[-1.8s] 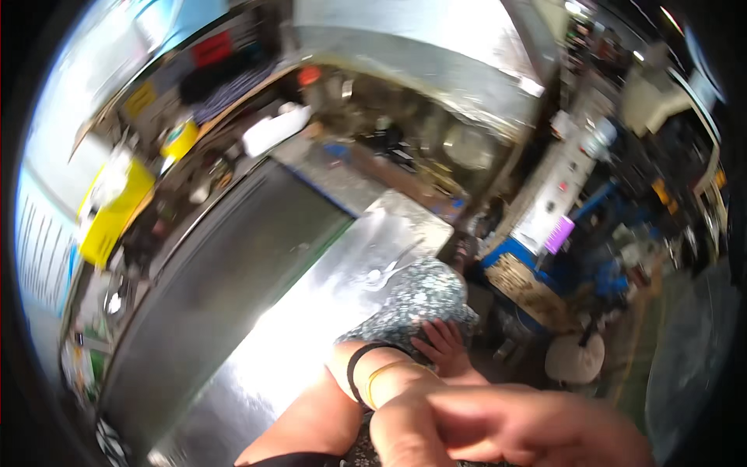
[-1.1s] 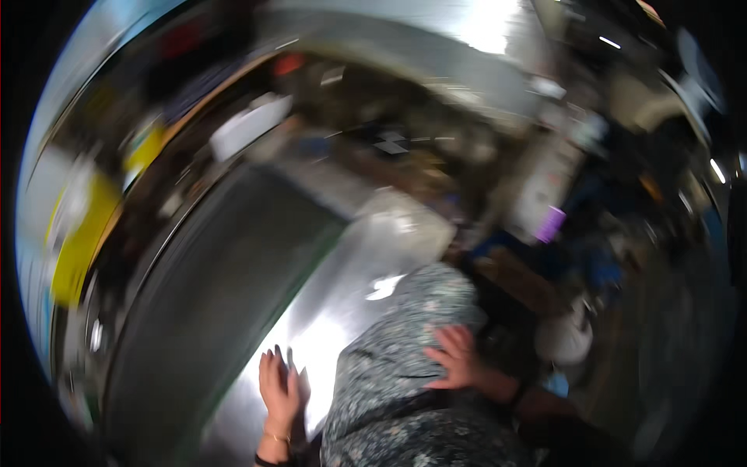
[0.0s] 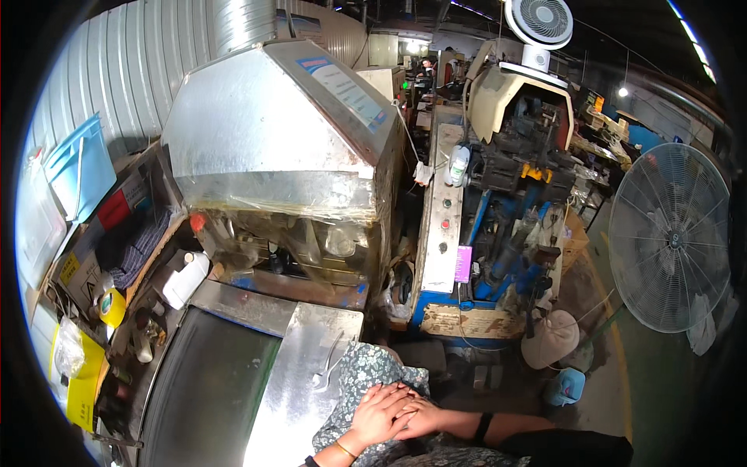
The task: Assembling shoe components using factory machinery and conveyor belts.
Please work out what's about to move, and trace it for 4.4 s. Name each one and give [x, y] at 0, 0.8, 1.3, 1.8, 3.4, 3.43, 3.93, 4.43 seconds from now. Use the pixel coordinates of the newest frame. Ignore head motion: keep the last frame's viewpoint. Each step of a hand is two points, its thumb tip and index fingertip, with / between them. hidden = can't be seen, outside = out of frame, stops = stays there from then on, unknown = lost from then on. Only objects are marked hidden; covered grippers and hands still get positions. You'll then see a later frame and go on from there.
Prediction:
black ankle boot with white insole: hidden hidden hidden hidden outside outside outside [374, 408]
left hand: [412, 414]/[411, 399] [403, 418]/[403, 404] [404, 418]/[405, 403] outside unknown
right hand: [393, 437]/[383, 414] [389, 438]/[379, 417] [390, 440]/[380, 416] [393, 436]/[370, 408] [405, 434]/[380, 407] [404, 434]/[379, 406] [394, 432]/[374, 407] [378, 376]/[369, 341]

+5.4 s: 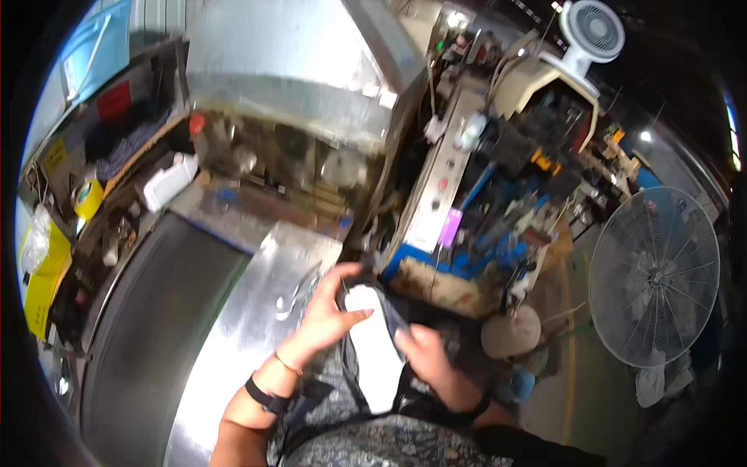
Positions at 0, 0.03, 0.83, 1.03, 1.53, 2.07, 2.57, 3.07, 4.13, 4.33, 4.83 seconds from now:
black ankle boot with white insole: [373, 343] [372, 344] [360, 353] [344, 348] [344, 336] [355, 358] [355, 356] [257, 373] [293, 192] stops
black ankle boot with white insole: hidden hidden [135, 453] [135, 453] [135, 453] [135, 453] [135, 453] [135, 453] [135, 453] [135, 453] [138, 398]
left hand: [373, 324]/[364, 278] [369, 320]/[357, 274] [351, 316]/[348, 285] [316, 313]/[314, 303] [319, 332]/[310, 313] [349, 302]/[355, 293] [358, 312]/[355, 288] [266, 302]/[274, 326] [253, 264]/[247, 250] [154, 384]/[135, 375] [143, 405]/[144, 402]
right hand: [393, 343]/[387, 345] [397, 338]/[391, 342] [369, 348]/[379, 312] [356, 344]/[372, 305] [346, 349]/[372, 313] [386, 317]/[374, 291] [370, 315]/[355, 292] [289, 417]/[253, 370] [328, 309]/[322, 306] [325, 307]/[318, 305] [315, 318]/[310, 315]

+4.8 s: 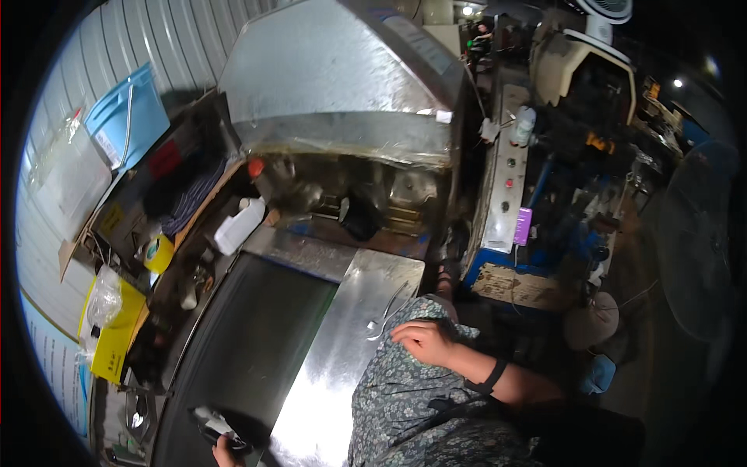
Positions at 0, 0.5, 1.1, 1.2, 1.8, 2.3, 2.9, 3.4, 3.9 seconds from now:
black ankle boot with white insole: [222, 430] [440, 355] [446, 361] [444, 361] [447, 360] [452, 360] [439, 351] [443, 367] [437, 365]
left hand: [229, 437]/[229, 433] [429, 392]/[391, 328] [449, 351]/[418, 307] [450, 344]/[422, 300] [447, 339]/[430, 308] [441, 335]/[440, 300] [415, 358]/[403, 336] [439, 315]/[439, 300] [437, 316]/[437, 299]
right hand: [401, 339]/[395, 337] [433, 328]/[428, 301] [437, 342]/[430, 317] [448, 352]/[453, 320] [463, 339]/[450, 344] [460, 368]/[471, 333] [442, 361]/[459, 327] [471, 323]/[456, 304] [451, 319]/[436, 298]

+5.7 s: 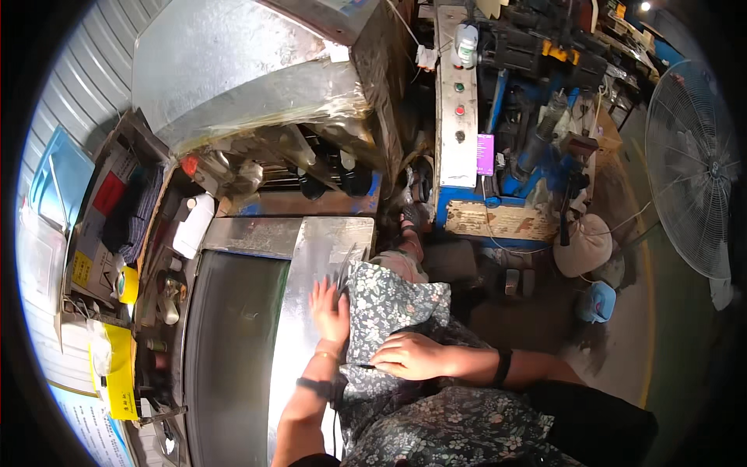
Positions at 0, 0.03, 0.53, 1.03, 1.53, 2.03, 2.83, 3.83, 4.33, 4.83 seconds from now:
left hand: [343, 299]/[334, 285] [342, 304]/[335, 292] [294, 434]/[278, 427] [324, 385]/[320, 372] [411, 357]/[418, 349] [410, 348]/[416, 340] [377, 406]/[365, 390] [406, 359]/[383, 329] [394, 360]/[371, 333] [383, 334]/[376, 339]
right hand: [383, 370]/[379, 365] [383, 373]/[379, 367] [390, 379]/[388, 377] [380, 387]/[379, 381] [403, 373]/[405, 363] [408, 372]/[409, 362] [379, 336]/[375, 321] [358, 307]/[350, 294] [351, 304]/[345, 289] [347, 305]/[341, 291]

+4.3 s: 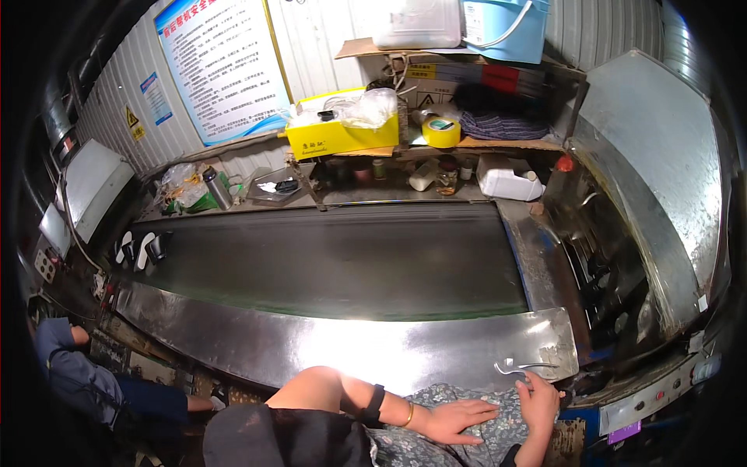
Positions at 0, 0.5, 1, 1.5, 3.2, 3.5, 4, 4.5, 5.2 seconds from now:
left hand: [477, 439]/[497, 412] [493, 419]/[485, 413] [325, 379]/[312, 356] [323, 365]/[311, 365] [542, 450]/[565, 436] [509, 460]/[522, 455] [511, 457]/[524, 453] [512, 459]/[525, 455] outside
right hand: [519, 387]/[529, 376] [518, 384]/[527, 373] [528, 390]/[528, 385] [533, 387]/[531, 388] [547, 393]/[545, 392] [499, 403]/[503, 399] [502, 406]/[506, 399] [502, 405]/[505, 399] [511, 404]/[513, 400]

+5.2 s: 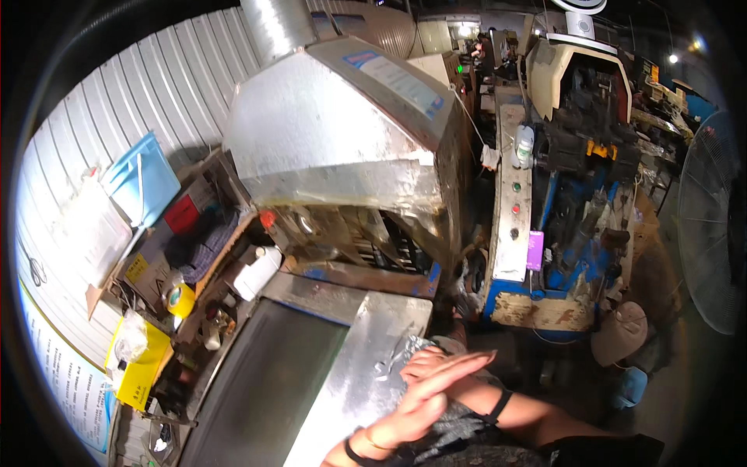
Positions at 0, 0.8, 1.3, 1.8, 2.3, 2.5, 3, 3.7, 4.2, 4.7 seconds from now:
black ankle boot with white insole: hidden hidden hidden outside outside outside outside outside outside [411, 424]
left hand: [456, 397]/[481, 358] [376, 432]/[357, 401] outside outside outside outside outside outside outside [428, 455]/[391, 402]
right hand: [412, 381]/[409, 378] [419, 371]/[419, 366] [371, 365]/[369, 363] [378, 347]/[380, 347] [378, 333]/[384, 336] [367, 336]/[375, 341] [369, 351]/[380, 360] [519, 281]/[518, 289] [482, 315]/[477, 312] [433, 350]/[428, 323]

